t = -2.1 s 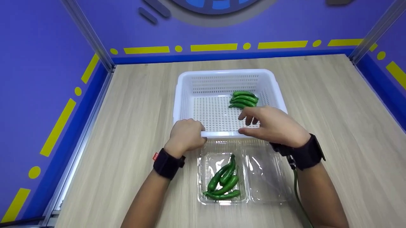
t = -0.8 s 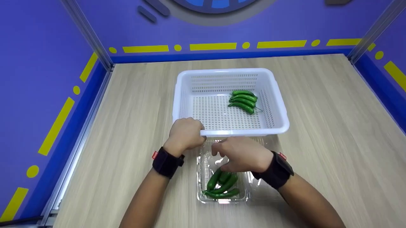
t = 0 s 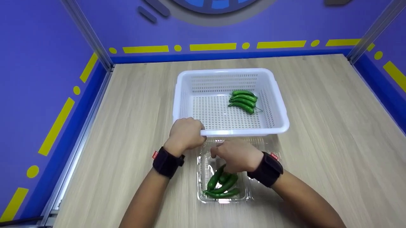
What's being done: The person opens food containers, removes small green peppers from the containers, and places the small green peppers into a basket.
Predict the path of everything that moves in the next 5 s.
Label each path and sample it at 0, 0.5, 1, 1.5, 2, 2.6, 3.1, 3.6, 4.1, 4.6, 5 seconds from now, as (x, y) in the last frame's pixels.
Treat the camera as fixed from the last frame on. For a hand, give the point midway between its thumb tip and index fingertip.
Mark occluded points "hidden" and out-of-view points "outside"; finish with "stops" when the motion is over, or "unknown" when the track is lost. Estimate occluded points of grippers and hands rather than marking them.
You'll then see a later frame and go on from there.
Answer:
small green pepper: (217, 175) (216, 176) (216, 175) (215, 175) (214, 175) (216, 172) (216, 167) (223, 157) (228, 140) (230, 130) (231, 124)
right hand: (223, 166) (225, 169) (227, 170) (227, 171) (227, 171) (228, 166) (230, 161) (236, 154) (241, 139) (244, 131) (245, 126)

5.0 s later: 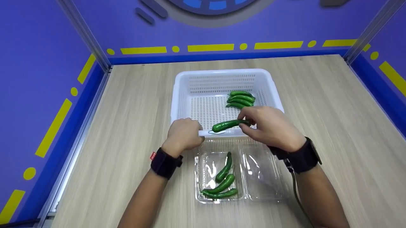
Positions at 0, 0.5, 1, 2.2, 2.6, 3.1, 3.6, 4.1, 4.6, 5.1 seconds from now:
small green pepper: (229, 124) (231, 117) (233, 112) (237, 101) (236, 99) (238, 98) (238, 96) (239, 96) (240, 102) (239, 107)
right hand: (243, 126) (245, 120) (248, 116) (250, 108) (249, 107) (251, 104) (249, 102) (250, 101) (255, 106) (254, 108)

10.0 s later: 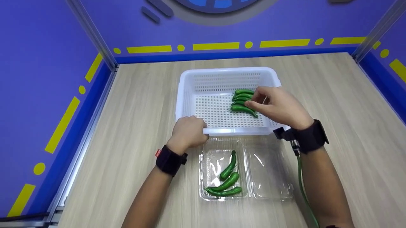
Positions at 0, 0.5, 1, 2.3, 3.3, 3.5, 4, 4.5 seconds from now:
small green pepper: (230, 167) (230, 167) (230, 167) (230, 167) (224, 171) stops
right hand: (252, 108) (249, 120) (238, 147) (230, 169) (227, 174) (227, 173) (228, 169) (227, 169)

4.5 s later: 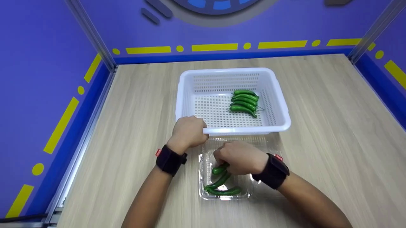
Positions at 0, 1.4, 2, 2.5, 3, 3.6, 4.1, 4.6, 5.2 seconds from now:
small green pepper: (223, 168) (224, 149) (226, 139) (233, 126) (238, 117) (245, 111) (249, 108) (249, 105) (248, 105)
right hand: (227, 169) (229, 153) (230, 143) (236, 130) (241, 121) (250, 115) (253, 113) (253, 109) (254, 108)

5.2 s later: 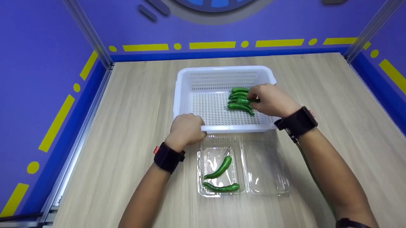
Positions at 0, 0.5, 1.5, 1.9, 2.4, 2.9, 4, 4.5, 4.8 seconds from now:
small green pepper: (246, 102) (244, 103) (241, 113) (241, 113) (241, 113) (242, 113) (247, 113) stops
right hand: (252, 106) (251, 105) (247, 114) (248, 115) (250, 115) (249, 116) (248, 109) (243, 107) (240, 112)

